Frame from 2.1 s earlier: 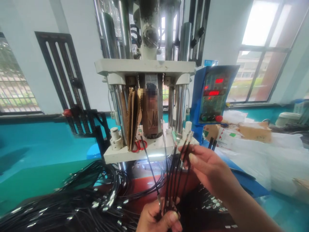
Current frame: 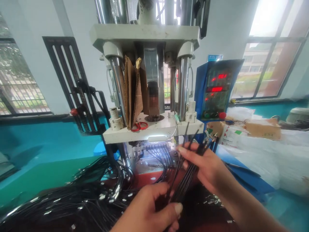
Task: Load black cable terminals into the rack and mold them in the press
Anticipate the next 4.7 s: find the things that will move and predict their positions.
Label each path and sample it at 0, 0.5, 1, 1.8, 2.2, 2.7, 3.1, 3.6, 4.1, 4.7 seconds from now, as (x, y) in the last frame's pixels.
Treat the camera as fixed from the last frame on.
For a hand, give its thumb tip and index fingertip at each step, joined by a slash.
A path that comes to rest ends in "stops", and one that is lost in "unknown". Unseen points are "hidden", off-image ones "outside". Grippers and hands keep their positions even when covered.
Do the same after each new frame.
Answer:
black cable bunch with metal terminals: (185, 180) (193, 192) (191, 193) (183, 191) (184, 194) (189, 200) (192, 205) (195, 208) (196, 211) (194, 212)
slotted metal terminal rack: (155, 165) (155, 165) (155, 165) (171, 164) (197, 180) (209, 190) (209, 193) (206, 192) (202, 190) (211, 198)
left hand: (182, 203)/(182, 210) (200, 217)/(204, 225) (200, 209)/(200, 211) (187, 192)/(185, 186) (193, 198)/(191, 190) (209, 212)/(199, 204) (210, 214)/(211, 225) (213, 220)/(214, 231) (209, 226)/(213, 231) (205, 217)/(205, 210)
right hand: (180, 151)/(179, 152) (179, 197)/(180, 197) (178, 167)/(178, 174) (186, 167)/(182, 165) (204, 192)/(197, 180) (216, 190)/(207, 186) (214, 193)/(207, 186) (213, 196)/(207, 187) (208, 199)/(204, 187) (219, 201)/(212, 193)

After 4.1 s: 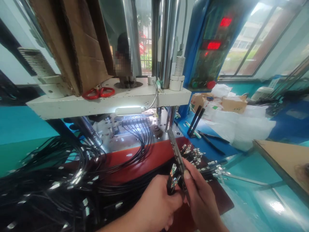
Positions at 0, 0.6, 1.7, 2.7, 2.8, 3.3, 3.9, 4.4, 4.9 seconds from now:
black cable bunch with metal terminals: (171, 185) (168, 189) (171, 183) (162, 179) (164, 180) (167, 183) (168, 183) (167, 187) (165, 183)
slotted metal terminal rack: (179, 164) (188, 172) (182, 170) (185, 172) (186, 172) (183, 171) (180, 171) (189, 176) (187, 178)
left hand: (182, 197)/(186, 201) (179, 193)/(180, 184) (187, 194)/(187, 202) (176, 179)/(172, 183) (178, 182)/(175, 186) (183, 186)/(180, 195) (185, 184)/(180, 191) (176, 185)/(174, 180) (180, 182)/(177, 184)
right hand: (184, 173)/(181, 160) (195, 174)/(188, 165) (188, 180)/(184, 166) (193, 177)/(187, 167) (193, 178)/(187, 167) (190, 179)/(184, 166) (186, 182)/(182, 166) (199, 179)/(191, 171) (196, 181)/(189, 171)

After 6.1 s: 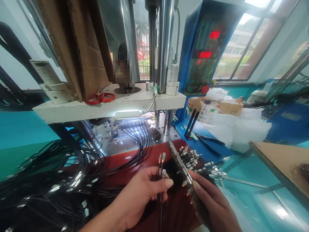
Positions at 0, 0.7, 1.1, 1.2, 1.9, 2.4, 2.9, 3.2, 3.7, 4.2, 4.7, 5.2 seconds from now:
black cable bunch with metal terminals: (161, 182) (160, 182) (161, 180) (159, 181) (159, 180) (155, 181) (154, 184) (147, 177) (148, 180) (148, 181) (153, 180) (150, 183)
slotted metal terminal rack: (186, 177) (181, 177) (177, 179) (176, 180) (176, 182) (181, 184) (182, 180) (182, 179) (179, 179) (177, 180) (176, 183) (176, 180)
left hand: (173, 182)/(169, 180) (174, 184)/(169, 182) (175, 180)/(171, 186) (175, 181)/(170, 187) (176, 184)/(171, 188) (165, 168)/(164, 171) (160, 171)/(155, 172) (162, 170)/(155, 174) (163, 177)/(159, 185) (164, 177)/(161, 183) (168, 176)/(164, 179) (159, 164)/(154, 163)
right hand: (196, 182)/(190, 172) (193, 186)/(186, 175) (190, 189)/(183, 177) (189, 189)/(182, 177) (187, 192)/(178, 177) (192, 186)/(183, 176) (193, 187)/(185, 176) (192, 184)/(184, 174) (190, 188)/(182, 175) (189, 189)/(180, 175) (186, 194)/(178, 178) (189, 186)/(181, 176)

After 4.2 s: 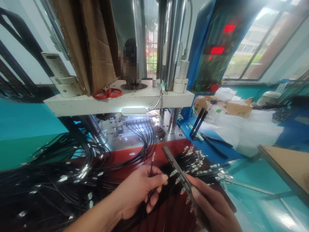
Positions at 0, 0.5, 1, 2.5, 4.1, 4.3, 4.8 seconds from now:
black cable bunch with metal terminals: (152, 178) (157, 178) (156, 180) (160, 189) (160, 175) stops
slotted metal terminal rack: (183, 180) (183, 184) (184, 180) (180, 180) (169, 166) stops
black cable bunch with metal terminals: (148, 142) (148, 142) (148, 142) (148, 142) (139, 141) (136, 140) (70, 142)
left hand: (169, 175)/(165, 181) (173, 175)/(168, 178) (165, 162)/(159, 160) (170, 170)/(167, 178) (141, 135)/(146, 136) (138, 133)/(141, 134) unknown

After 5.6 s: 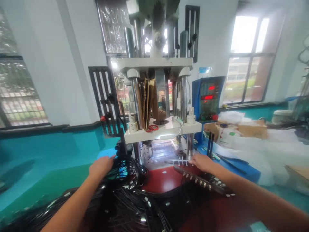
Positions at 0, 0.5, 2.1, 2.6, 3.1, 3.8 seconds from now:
black cable bunch with metal terminals: (191, 192) (191, 192) (173, 166) (172, 166) (171, 165) (170, 170)
slotted metal terminal rack: (199, 180) (199, 180) (163, 147) (163, 148) (162, 148) hidden
slotted metal terminal rack: (182, 162) (172, 162) hidden hidden hidden hidden
left hand: (115, 156)/(111, 162) (154, 172)/(153, 175) unknown
right hand: (190, 162)/(192, 161) (179, 159)/(180, 158) (173, 140)/(173, 139) unknown

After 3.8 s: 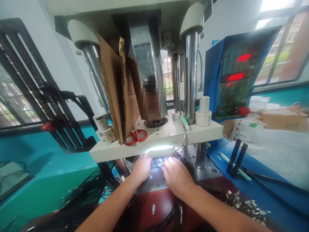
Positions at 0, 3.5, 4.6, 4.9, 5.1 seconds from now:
black cable bunch with metal terminals: (170, 190) (175, 181) (173, 181) (174, 181) (176, 183)
right hand: (165, 167)/(165, 171) (178, 154)/(175, 153) (168, 155)/(169, 154) (165, 157)/(164, 156) (165, 157)/(164, 155)

